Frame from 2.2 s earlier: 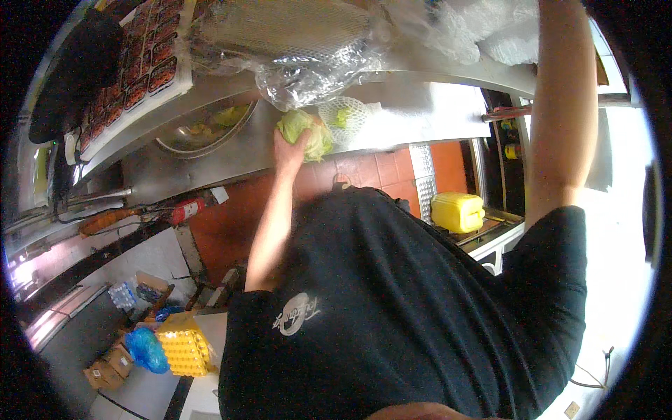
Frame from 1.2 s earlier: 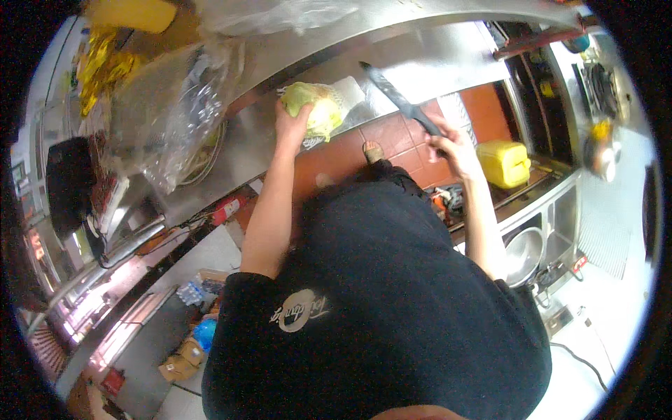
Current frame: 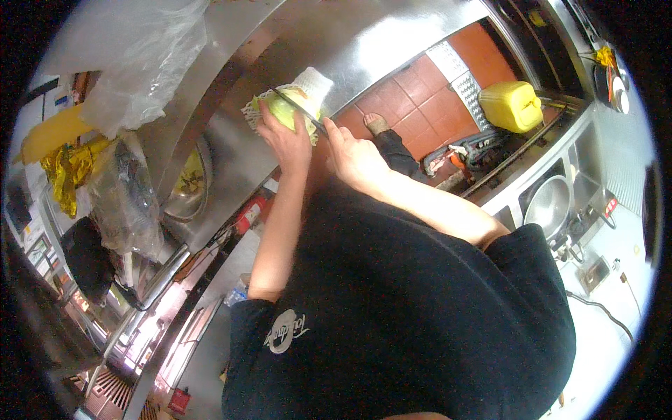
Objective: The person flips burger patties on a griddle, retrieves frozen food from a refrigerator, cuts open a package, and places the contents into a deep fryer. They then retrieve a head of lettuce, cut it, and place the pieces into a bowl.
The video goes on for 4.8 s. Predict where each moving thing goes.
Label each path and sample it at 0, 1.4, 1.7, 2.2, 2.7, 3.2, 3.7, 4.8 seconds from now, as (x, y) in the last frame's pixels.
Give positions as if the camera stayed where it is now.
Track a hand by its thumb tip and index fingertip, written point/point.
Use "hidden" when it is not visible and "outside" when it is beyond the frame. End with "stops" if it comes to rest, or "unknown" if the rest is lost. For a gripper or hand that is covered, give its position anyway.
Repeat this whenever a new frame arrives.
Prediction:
head of lettuce: (288, 109) (285, 112) (258, 125) (249, 168) (229, 187) (194, 181) (221, 163) (190, 196)
black kitchen knife: (297, 108) (312, 105) (320, 101) (307, 76) (274, 93) stops
large steel bowl: (189, 181) (189, 181) (189, 181) (189, 181) (189, 181) (190, 178) (206, 155) (194, 201)
left hand: (298, 113)/(259, 102) (285, 110)/(256, 98) (234, 134)/(244, 120) (236, 182)/(247, 148) (217, 205)/(215, 185) (181, 185)/(180, 178) (204, 176)/(211, 163) (186, 210)/(191, 189)
right hand: (333, 147)/(332, 121) (326, 120)/(338, 123) (335, 113)/(348, 114) (329, 78)/(316, 64) (222, 181)/(208, 156) (185, 166)/(189, 155) (226, 126)/(221, 122) (201, 216)/(184, 183)

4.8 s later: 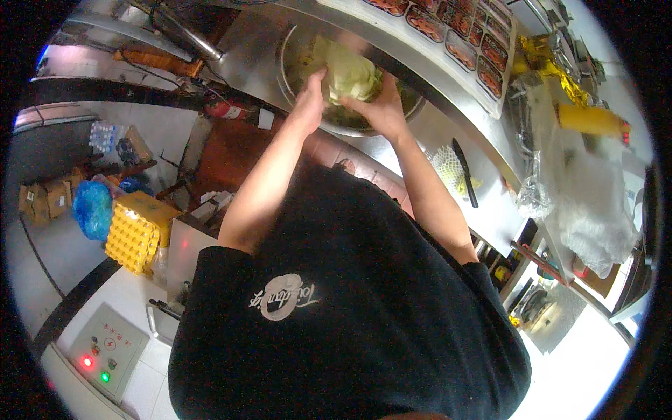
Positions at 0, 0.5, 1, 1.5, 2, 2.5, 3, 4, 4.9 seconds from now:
head of lettuce: (350, 76) (342, 74) (345, 78) (343, 90) (349, 87) (343, 93) (337, 78) (345, 87) (331, 73)
left hand: (321, 67)/(339, 66) (332, 72)/(341, 69) (347, 99)/(337, 62) (343, 107)/(335, 69) (341, 95)/(337, 69) (330, 106)/(332, 70) (339, 90)/(325, 67) (342, 95)/(325, 59) (330, 72)/(320, 51)
right hand: (340, 101)/(367, 68) (372, 95)/(374, 75) (341, 97)/(342, 64) (354, 85)/(342, 68) (387, 77)/(389, 58) (355, 84)/(356, 66) (355, 93)/(351, 69) (370, 84)/(365, 69) (398, 73)/(407, 59)

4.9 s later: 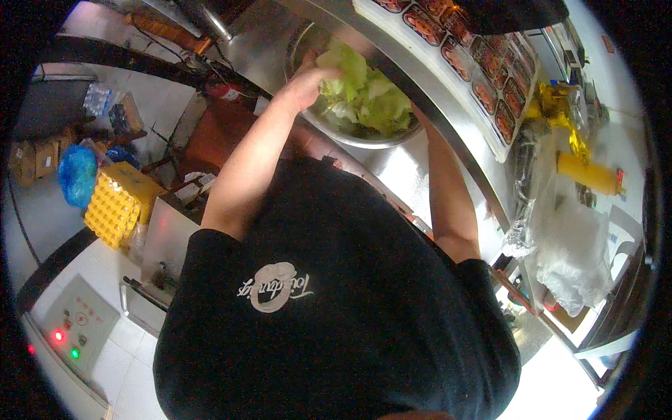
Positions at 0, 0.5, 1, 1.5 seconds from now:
left hand: (340, 75)/(334, 51) (349, 92)/(347, 65) (354, 90)/(356, 68) (336, 74)/(331, 56)
right hand: (406, 87)/(417, 74) (358, 97)/(361, 76) (371, 81)/(374, 67) (400, 74)/(411, 64)

